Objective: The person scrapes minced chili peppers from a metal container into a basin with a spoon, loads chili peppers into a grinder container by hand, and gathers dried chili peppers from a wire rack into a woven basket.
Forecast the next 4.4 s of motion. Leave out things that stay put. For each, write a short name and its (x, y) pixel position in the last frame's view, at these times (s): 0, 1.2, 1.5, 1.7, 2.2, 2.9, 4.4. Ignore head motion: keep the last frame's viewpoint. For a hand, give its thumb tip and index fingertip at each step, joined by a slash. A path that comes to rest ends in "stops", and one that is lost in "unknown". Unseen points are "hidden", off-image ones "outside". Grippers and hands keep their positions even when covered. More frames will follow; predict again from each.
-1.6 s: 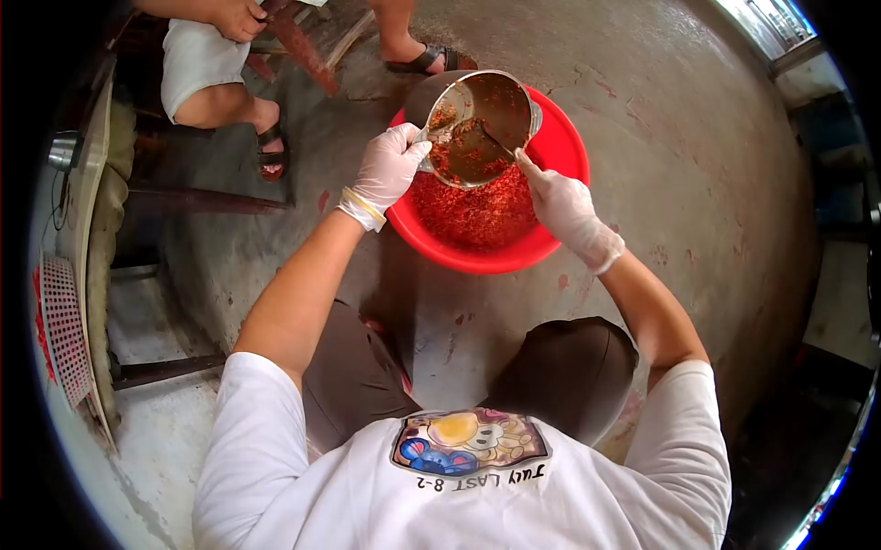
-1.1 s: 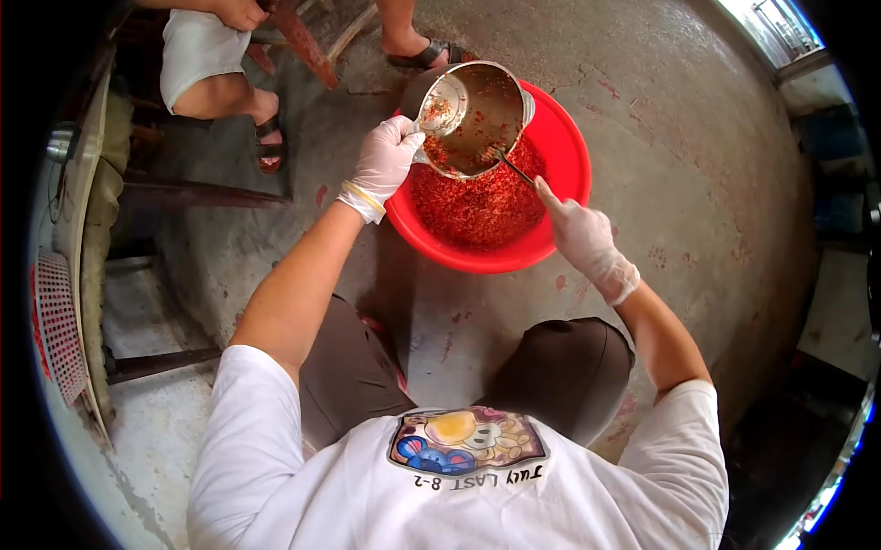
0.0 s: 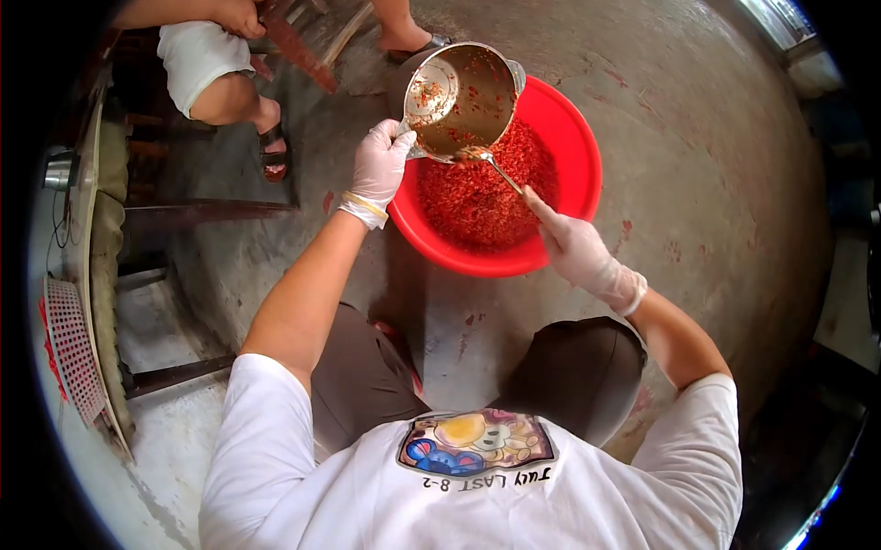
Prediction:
steel grinder bowl: (461, 102) (450, 96) (446, 96) (444, 100) (440, 106) (444, 120) (484, 130)
long metal spoon: (501, 172) (514, 169) (495, 168) (544, 175) (545, 170) (557, 166) (489, 131)
left hand: (413, 135)/(413, 140) (409, 123)/(409, 128) (405, 124)/(408, 125) (398, 123)/(402, 125) (390, 124)/(395, 125) (389, 129)/(394, 132) (422, 146)/(426, 146)
right hand: (547, 232)/(531, 189) (566, 222)/(549, 184) (556, 214)/(533, 180) (593, 220)/(572, 188) (600, 217)/(574, 185) (598, 210)/(590, 181) (523, 165)/(510, 140)

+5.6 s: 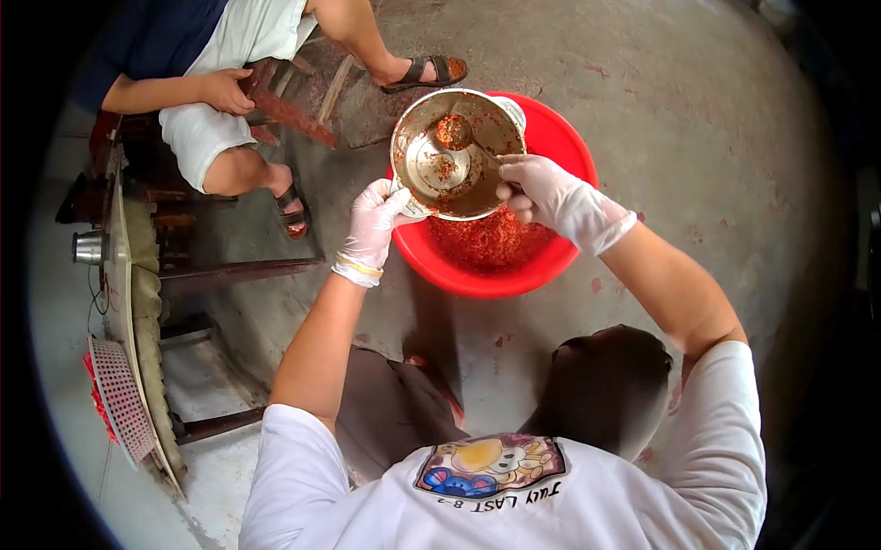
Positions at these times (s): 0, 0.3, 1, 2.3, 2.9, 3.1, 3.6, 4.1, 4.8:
steel grinder bowl: (457, 154) (467, 153) (470, 156) (431, 134) (420, 127) (417, 121) (395, 122) (357, 130) (353, 148)
long metal spoon: (480, 148) (456, 162) (467, 145) (486, 209) (523, 190) (483, 170) (522, 215) (532, 226) (547, 237)
left hand: (404, 191)/(409, 190) (411, 193)/(416, 190) (416, 193)/(414, 196) (394, 177)/(392, 185) (383, 169)/(388, 171) (383, 165)/(388, 166) (360, 174)/(363, 172) (328, 190)/(335, 179) (309, 224)/(316, 224)
right hand: (508, 172)/(494, 165) (470, 185)/(463, 194) (494, 183)/(481, 157) (549, 258)/(523, 217) (566, 229)/(541, 200) (526, 201)/(500, 174) (571, 248)/(545, 220) (565, 250)/(551, 220) (401, 59)/(416, 49)

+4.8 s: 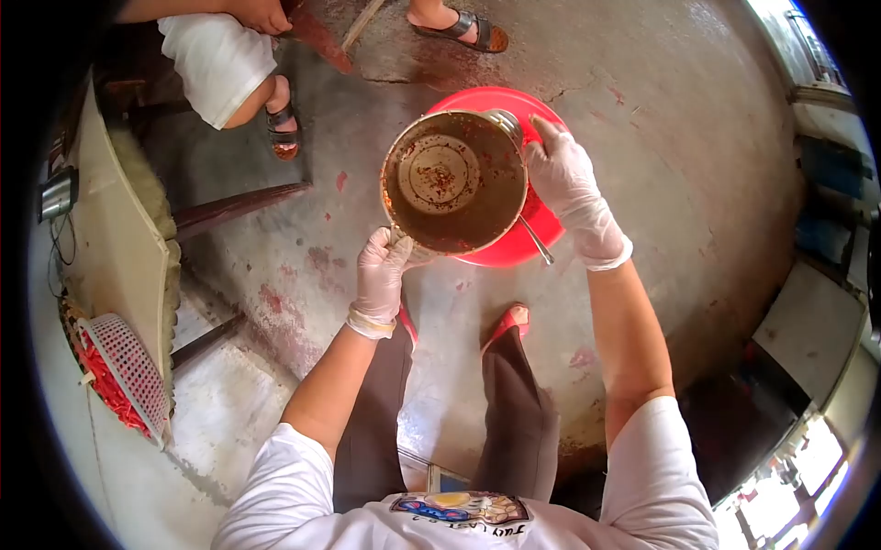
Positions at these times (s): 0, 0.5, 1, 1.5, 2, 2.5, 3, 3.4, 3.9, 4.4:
steel grinder bowl: (454, 183) (462, 155) (463, 139) (493, 164) (422, 198) (422, 198) (59, 352) (49, 272) (64, 244) (65, 244)
left hand: (407, 239)/(411, 239) (442, 215)/(442, 221) (449, 196)/(442, 206) (471, 218)/(462, 222) (386, 255)/(398, 251) (380, 280)/(387, 271) (102, 442)/(101, 432) (62, 337)/(63, 328) (71, 300)/(74, 284) unknown
right hand: (529, 141)/(534, 121) (496, 213)/(509, 202) (490, 232)/(472, 205) (518, 232)/(496, 212) (668, 232)/(640, 192) (529, 248)/(526, 245) (590, 319)/(586, 326) (551, 315)/(534, 311) (445, 137)/(439, 151) (326, 100)/(326, 106)

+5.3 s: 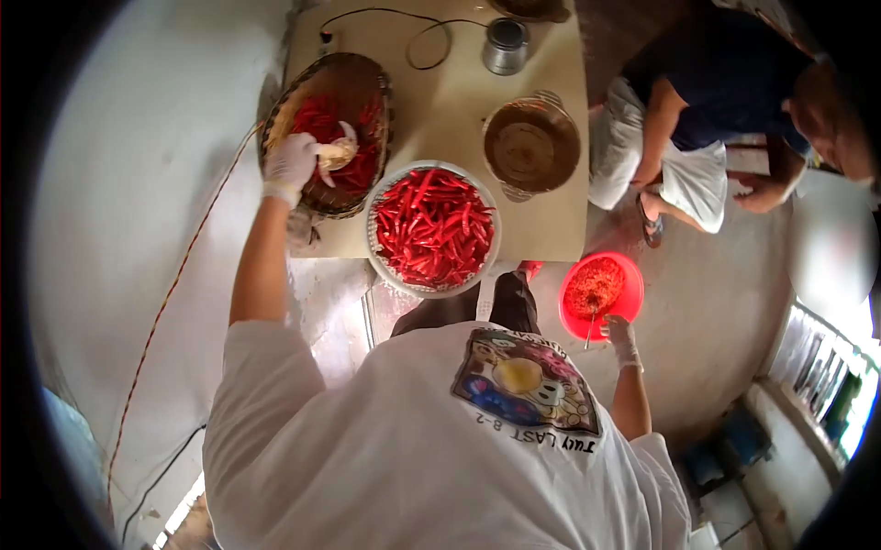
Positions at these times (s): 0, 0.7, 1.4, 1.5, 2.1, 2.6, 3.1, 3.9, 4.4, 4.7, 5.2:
grinder blade assembly: (335, 153) (538, 148) (525, 147) stops
woven bamboo basket: (329, 133) (329, 133) (329, 133) (329, 133) (329, 133) (329, 133) (329, 133) (326, 139) (314, 125) (292, 127) (357, 134)
bunch of whole red chili peppers: (330, 137) (330, 137) (330, 137) (330, 137) (330, 137) (330, 137) (330, 137) (330, 137) (329, 134) (302, 129) (417, 150)
left hand: (313, 144)/(313, 146) (539, 127)/(523, 130) (528, 131)/(512, 137) (528, 133)/(511, 137) (537, 143)/(521, 143) (532, 147)/(521, 126) (358, 238)/(359, 238) (328, 195)/(336, 193) (311, 185)/(315, 181) (296, 206)/(284, 189) (322, 228)/(300, 195)
right hand: (610, 320)/(604, 315) (614, 338)/(609, 333) (612, 347)/(607, 343) (610, 344)/(606, 340) (608, 343)/(604, 341) (612, 342)/(608, 339) (604, 274)/(597, 268) (447, 232)/(442, 232) (466, 232)/(460, 232) (475, 220)/(471, 214) (449, 203)/(462, 177)

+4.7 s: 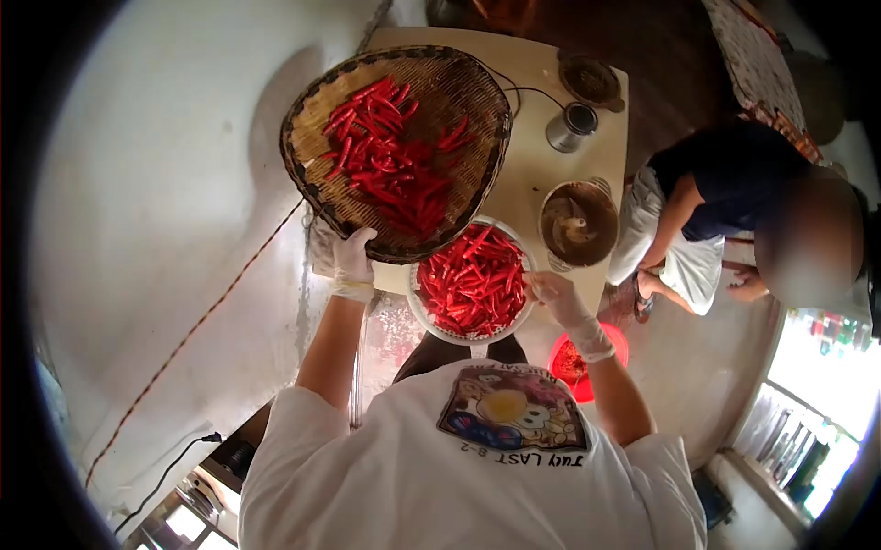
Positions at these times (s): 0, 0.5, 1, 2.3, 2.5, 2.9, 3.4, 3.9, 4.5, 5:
woven bamboo basket: (395, 151) (461, 180) (495, 203) (517, 216) (514, 212) (525, 213) (514, 206) (516, 205) (527, 206) (529, 198)
bunch of whole red chili peppers: (390, 154) (499, 210) (521, 236) (510, 230) (514, 230) (517, 229) (515, 219) (506, 228) (516, 233) (518, 223)
left hand: (374, 231)/(360, 209) (406, 262)/(389, 223) (429, 263)/(423, 239) (449, 260)/(448, 238) (445, 260)/(445, 237) (462, 256)/(461, 237) (449, 243)/(448, 224) (450, 249)/(447, 229) (464, 243)/(459, 219) (465, 235)/(464, 212)
right hand: (535, 284)/(527, 277) (526, 267)/(529, 243) (521, 290)/(522, 242) (541, 241)/(535, 204) (547, 235)/(544, 203) (556, 229)/(559, 199) (590, 228)/(589, 208) (548, 229)/(554, 188) (567, 230)/(562, 195) (570, 225)/(572, 213)

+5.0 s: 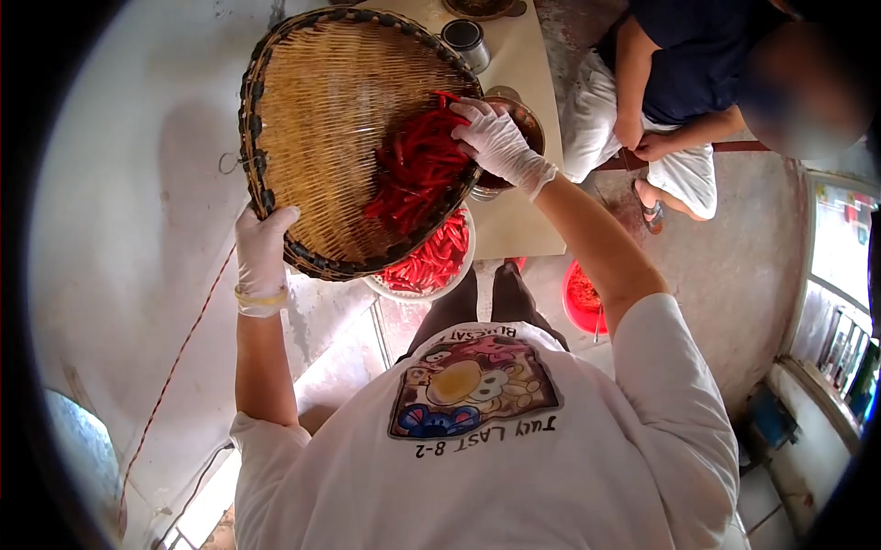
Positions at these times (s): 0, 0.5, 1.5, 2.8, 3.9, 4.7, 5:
woven bamboo basket: (359, 143) (358, 141) (361, 139) (366, 138) (367, 133) stops
bunch of whole red chili peppers: (420, 165) (417, 165) (426, 169) (436, 161) (441, 149) (510, 139) (514, 139)
left hand: (291, 208)/(291, 187) (292, 205)/(293, 186) (287, 193)/(280, 173) (285, 191)/(278, 169) (283, 183)/(275, 164) (278, 177)/(268, 156) (282, 174)/(272, 154)
right hand: (464, 147)/(458, 134) (453, 156)/(438, 110) (496, 145)/(495, 131) (409, 205)/(394, 175) (462, 143)/(465, 124) (431, 166)/(426, 140) (451, 151)/(449, 132)

